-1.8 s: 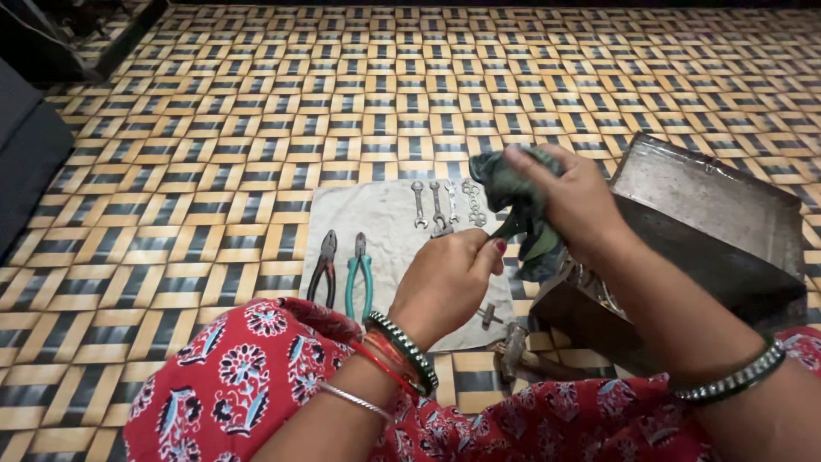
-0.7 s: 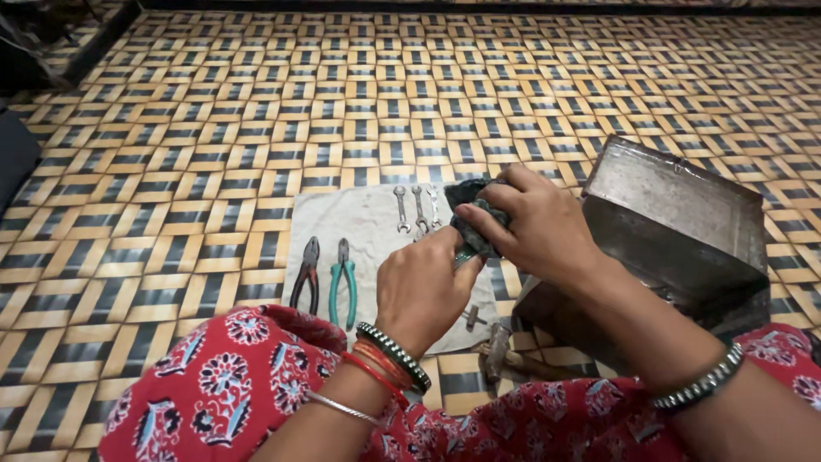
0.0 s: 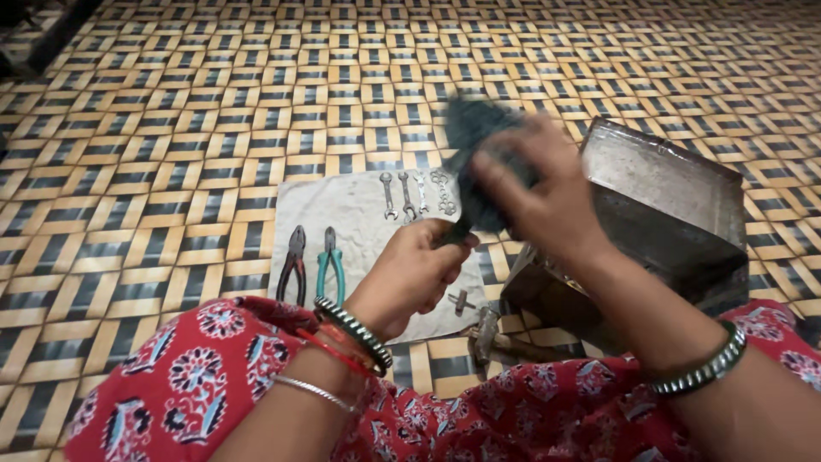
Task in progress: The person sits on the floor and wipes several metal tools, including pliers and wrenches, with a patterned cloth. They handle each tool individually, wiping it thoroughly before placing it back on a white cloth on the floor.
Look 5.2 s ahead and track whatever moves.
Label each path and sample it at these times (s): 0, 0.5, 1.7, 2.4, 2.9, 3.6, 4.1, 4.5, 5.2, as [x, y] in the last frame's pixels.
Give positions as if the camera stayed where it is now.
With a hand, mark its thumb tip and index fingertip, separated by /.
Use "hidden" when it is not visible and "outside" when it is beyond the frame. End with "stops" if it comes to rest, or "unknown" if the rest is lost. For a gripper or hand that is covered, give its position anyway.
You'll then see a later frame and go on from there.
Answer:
blue-green patterned cloth: [485, 154] [479, 207] [520, 171] [531, 140] [481, 205] [503, 212] [496, 213] [478, 201] [480, 235]
dark green adjustable wrench: [458, 231] [469, 242] [469, 225] [472, 208] [466, 238] [472, 243] [471, 242] [465, 243] [452, 229]
left hand: [466, 251]/[474, 253] [472, 258]/[466, 262] [469, 246]/[462, 249] [461, 248]/[463, 240] [468, 250]/[463, 265] [479, 252]/[470, 266] [477, 250]/[471, 266] [477, 248]/[466, 257] [450, 203]/[469, 239]
right hand: [481, 167]/[489, 153] [475, 167]/[473, 191] [550, 112]/[523, 127] [539, 108]/[527, 120] [475, 162]/[482, 183] [497, 146]/[485, 167] [495, 154]/[485, 171] [472, 175]/[485, 164] [492, 163]/[455, 214]

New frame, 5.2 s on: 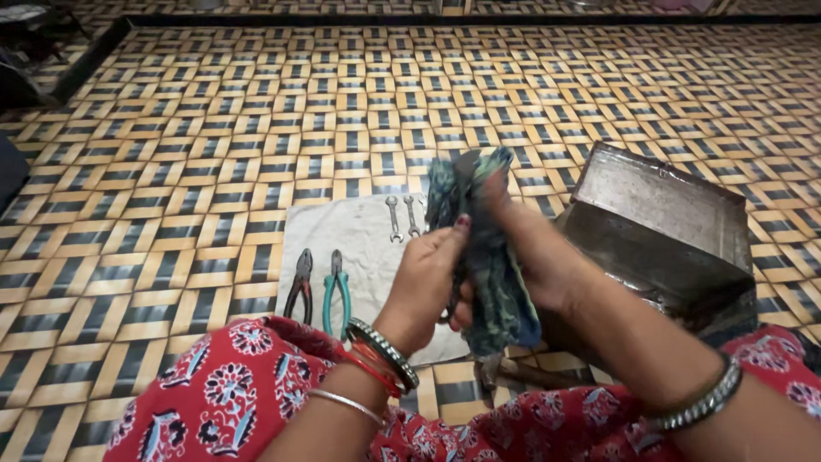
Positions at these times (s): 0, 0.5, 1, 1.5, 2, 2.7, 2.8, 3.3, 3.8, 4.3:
blue-green patterned cloth: [488, 257] [484, 252] [490, 264] [501, 279] [509, 300] [527, 236] [513, 245] [518, 237] [516, 228] [515, 259]
dark green adjustable wrench: [459, 250] [458, 232] [438, 211] [437, 230] [422, 214] [456, 240] [457, 246] [463, 247] [466, 253] [467, 257]
left hand: [457, 225]/[477, 261] [461, 236]/[452, 278] [426, 198]/[422, 199] [435, 202]/[449, 220] [363, 179]/[390, 163] [437, 206]/[460, 237] [441, 209]/[464, 241] [445, 206]/[470, 240] [453, 203]/[469, 252] [454, 221]/[457, 259]
right hand: [499, 187]/[462, 236] [469, 183]/[460, 229] [448, 228]/[444, 247] [454, 234]/[448, 257] [461, 288]/[455, 265] [516, 211]/[492, 188] [494, 234]/[482, 221] [500, 222]/[494, 203] [526, 241]/[495, 224] [488, 246]/[481, 214]

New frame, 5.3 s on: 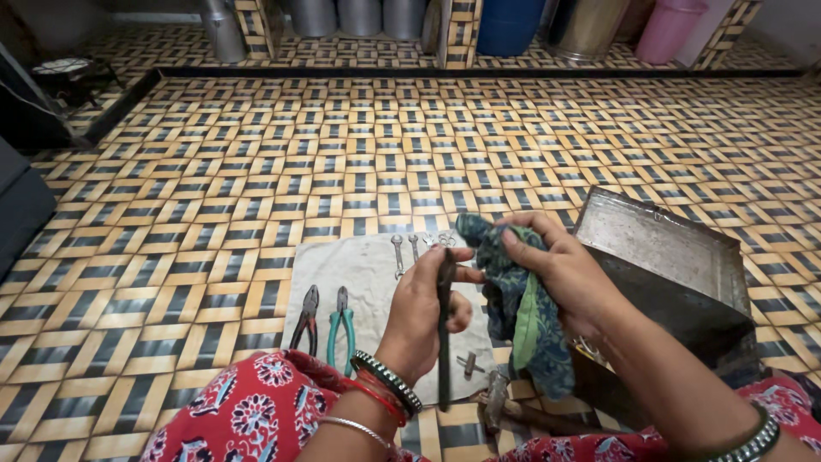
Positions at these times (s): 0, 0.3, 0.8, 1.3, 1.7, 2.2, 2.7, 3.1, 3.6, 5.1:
blue-green patterned cloth: [520, 298] [462, 250] [465, 268] [478, 297] [504, 268] [548, 219] [480, 274] [510, 279] [499, 283] [495, 269]
dark green adjustable wrench: [444, 321] [460, 336] [424, 273] [452, 283] [473, 290] [472, 252] [468, 305] [479, 295] [480, 304] [482, 220]
left hand: [433, 247]/[467, 256] [419, 246]/[452, 248] [397, 238]/[438, 224] [424, 247]/[475, 247] [487, 294]/[493, 276] [470, 282]/[475, 289] [479, 310]/[465, 318] [484, 305]/[472, 325] [488, 314]/[471, 328] [447, 271]/[442, 264]
right hand: [510, 237]/[501, 230] [456, 277]/[470, 248] [461, 269]/[456, 236] [458, 260]/[457, 240] [502, 227]/[508, 208] [556, 197]/[558, 172] [467, 251]/[485, 252] [509, 203]/[504, 225] [488, 239]/[501, 250] [484, 255]/[482, 253]

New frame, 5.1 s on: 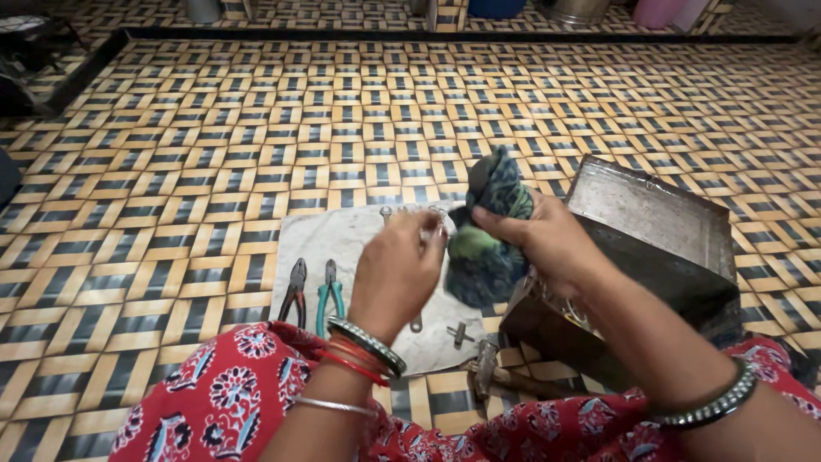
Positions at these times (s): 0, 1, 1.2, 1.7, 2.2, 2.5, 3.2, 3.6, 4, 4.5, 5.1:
blue-green patterned cloth: [490, 234] [494, 291] [494, 285] [486, 287] [532, 218] [513, 279] [546, 242] [570, 155] [437, 239] [514, 183] [523, 185]
dark green adjustable wrench: [477, 182] [448, 244] [437, 236] [433, 241] [466, 268] [445, 225] [469, 262] [456, 238] [475, 199] [457, 248] [459, 244]
left hand: [440, 237]/[434, 229] [445, 218]/[446, 215] [429, 208]/[431, 208] [433, 213]/[435, 214] [435, 220]/[435, 219] [401, 190]/[402, 191] [424, 231]/[477, 232] [414, 225]/[454, 217] [405, 235]/[425, 229] [423, 238]/[457, 223] [418, 238]/[454, 222]
right hand: [478, 219]/[476, 217] [465, 279]/[459, 258] [475, 282]/[466, 256] [473, 294]/[473, 273] [536, 185]/[519, 196] [492, 267]/[485, 238] [542, 238]/[516, 209] [565, 164]/[578, 132] [446, 261]/[443, 231] [519, 186]/[523, 155] [527, 186]/[530, 169]

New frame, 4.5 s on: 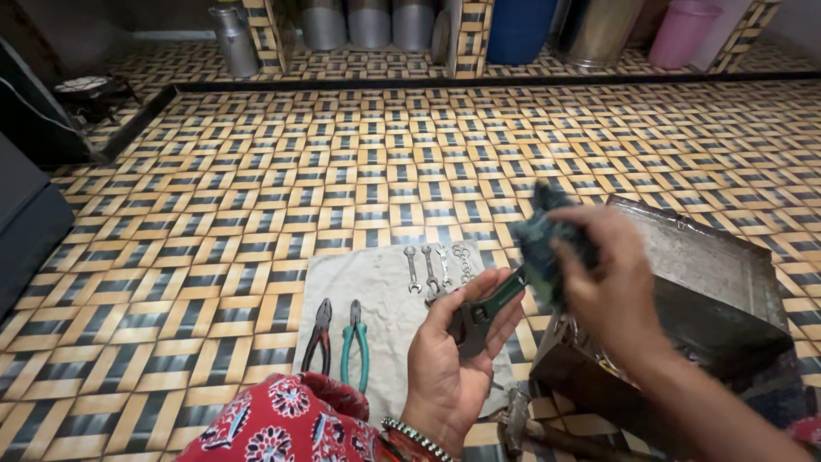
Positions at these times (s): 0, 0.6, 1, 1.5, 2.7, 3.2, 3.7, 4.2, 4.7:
blue-green patterned cloth: [545, 244] [554, 245] [487, 318] [454, 317] [532, 347] [515, 321] [577, 368] [491, 319] [561, 246]
dark green adjustable wrench: [490, 305] [491, 301] [475, 317] [512, 271] [466, 278] [466, 269] [417, 278] [461, 308] [502, 312]
left hand: [456, 295]/[489, 280] [451, 295]/[486, 279] [440, 288]/[475, 284] [433, 292]/[474, 278] [444, 282]/[453, 274] [465, 286]/[470, 285] [384, 263]/[385, 262] [484, 312]/[494, 298] [493, 303]/[513, 319]
right hand: [551, 247]/[554, 217] [559, 246]/[560, 230] [506, 305]/[506, 288] [475, 328]/[475, 309] [499, 314]/[499, 305] [503, 282]/[491, 245] [550, 336]/[508, 338] [484, 287]/[484, 266] [600, 197]/[584, 203]

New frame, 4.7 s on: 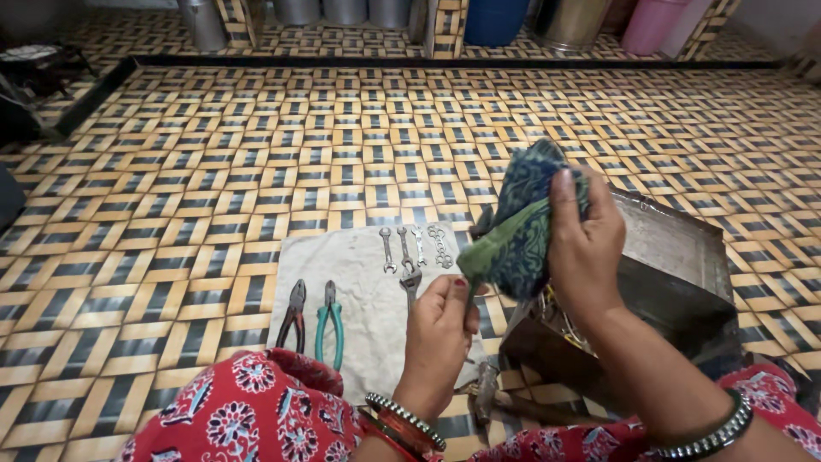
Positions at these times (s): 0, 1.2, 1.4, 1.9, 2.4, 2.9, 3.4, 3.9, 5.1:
blue-green patterned cloth: [526, 221] [498, 288] [536, 262] [477, 232] [520, 252] [495, 260] [484, 264] [489, 247] [489, 256]
dark green adjustable wrench: [471, 289] [469, 312] [484, 299] [490, 300] [496, 301] [489, 302] [473, 314] [485, 306] [491, 304]
left hand: [462, 280]/[482, 296] [485, 313]/[478, 315] [491, 308]/[485, 325] [450, 295]/[462, 310] [509, 313]/[513, 293] [501, 316]/[503, 318] [490, 318]/[486, 332] [492, 314]/[498, 308] [502, 311]/[496, 331]
right hand: [563, 170]/[549, 177] [474, 239]/[494, 245] [535, 199]/[529, 201] [431, 310]/[434, 300] [524, 195]/[514, 222] [485, 257]/[495, 253] [470, 256]/[481, 273] [494, 248]/[502, 249] [499, 223]/[505, 242]

